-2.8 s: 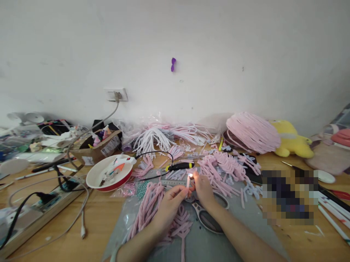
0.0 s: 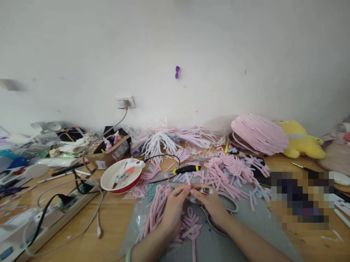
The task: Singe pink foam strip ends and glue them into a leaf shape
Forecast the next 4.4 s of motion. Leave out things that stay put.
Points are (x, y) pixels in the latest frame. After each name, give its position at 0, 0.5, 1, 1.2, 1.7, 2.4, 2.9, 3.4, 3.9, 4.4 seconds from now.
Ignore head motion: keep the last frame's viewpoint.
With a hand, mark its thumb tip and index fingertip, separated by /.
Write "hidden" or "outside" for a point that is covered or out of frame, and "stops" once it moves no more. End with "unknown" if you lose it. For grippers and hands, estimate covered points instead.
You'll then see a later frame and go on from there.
small white lighter: (205, 191) (205, 189) (207, 187) (207, 187) (199, 183) (199, 189) (200, 187) (202, 181) (255, 182) (327, 215)
short pink fuzzy strip: (189, 182) (189, 183) (192, 187) (192, 188) (191, 183) (191, 189) (192, 189) (193, 184) (189, 184) (189, 184)
left hand: (191, 187)/(194, 188) (192, 186)/(195, 189) (187, 188)/(191, 184) (188, 190)/(192, 192) (190, 185)/(192, 192) (192, 185)/(193, 195) (195, 188)/(198, 196) (192, 188)/(194, 194) (188, 185)/(192, 191) (188, 186)/(190, 192)
right hand: (191, 192)/(191, 192) (192, 191)/(194, 190) (197, 188)/(195, 188) (196, 187)/(195, 188) (196, 180)/(195, 183) (196, 178)/(196, 188) (193, 184)/(197, 190) (199, 177)/(197, 183) (245, 181)/(246, 188) (314, 207)/(314, 212)

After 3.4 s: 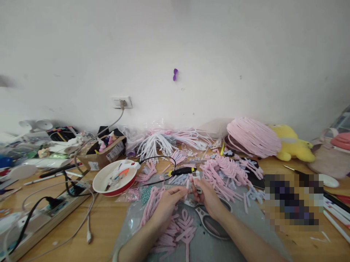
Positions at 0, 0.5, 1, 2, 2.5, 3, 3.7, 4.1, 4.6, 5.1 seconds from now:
small white lighter: (197, 183) (248, 183) (315, 216) (310, 211) (288, 183) (252, 184) (197, 185) (195, 187) (197, 183) (197, 183)
right hand: (194, 179)/(192, 185) (239, 183)/(240, 190) (303, 208)/(303, 213) (300, 211)/(296, 211) (268, 189)/(285, 189) unknown

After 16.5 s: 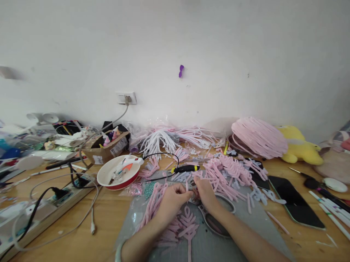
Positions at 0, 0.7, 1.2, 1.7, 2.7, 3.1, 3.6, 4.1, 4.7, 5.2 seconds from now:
small white lighter: (195, 188) (193, 188) (197, 187) (204, 179) (208, 170) (213, 172) (211, 176) (214, 174) (199, 180) (197, 177)
short pink fuzzy strip: (187, 188) (188, 187) (189, 188) (188, 205) hidden hidden hidden hidden hidden hidden
short pink fuzzy strip: hidden hidden hidden hidden hidden hidden (203, 181) (201, 182) (184, 179) (182, 176)
left hand: (192, 192)/(183, 197) (192, 193)/(184, 198) (194, 192)/(186, 197) (191, 213)/(183, 214) (174, 205)/(172, 204) (179, 197)/(175, 198) (183, 199)/(177, 198) (187, 184)/(188, 189) (185, 181)/(186, 190) (183, 178)/(183, 187)
right hand: (192, 183)/(192, 189) (193, 181)/(191, 191) (197, 171)/(197, 189) (207, 167)/(201, 185) (203, 170)/(204, 176) (215, 178)/(214, 175) (212, 178)/(212, 178) (201, 176)/(206, 178) (194, 183)/(192, 180) (196, 179)/(193, 185)

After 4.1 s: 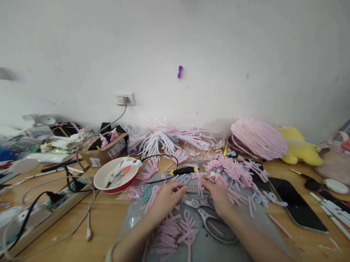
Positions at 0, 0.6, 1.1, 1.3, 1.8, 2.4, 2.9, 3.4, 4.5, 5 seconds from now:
small white lighter: (214, 177) (199, 183) (197, 179) (201, 179) (203, 184) (200, 189) (200, 189) (193, 182) (195, 183) (193, 185)
short pink fuzzy strip: (201, 185) (183, 182) (182, 179) (182, 179) (185, 183) (187, 183) (186, 182) (184, 182) (188, 182) (187, 183)
left hand: (186, 187)/(188, 192) (185, 184)/(185, 194) (183, 181)/(182, 190) (183, 180)/(181, 192) (186, 184)/(182, 197) (189, 187)/(190, 196) (188, 186)/(190, 196) (184, 184)/(183, 195) (188, 187)/(186, 197) (189, 186)/(186, 197)
right hand: (201, 178)/(206, 181) (194, 187)/(191, 182) (195, 181)/(193, 188) (199, 179)/(199, 187) (207, 170)/(200, 190) (202, 177)/(195, 195) (198, 175)/(194, 191) (192, 169)/(193, 190) (194, 169)/(194, 190) (192, 172)/(195, 191)

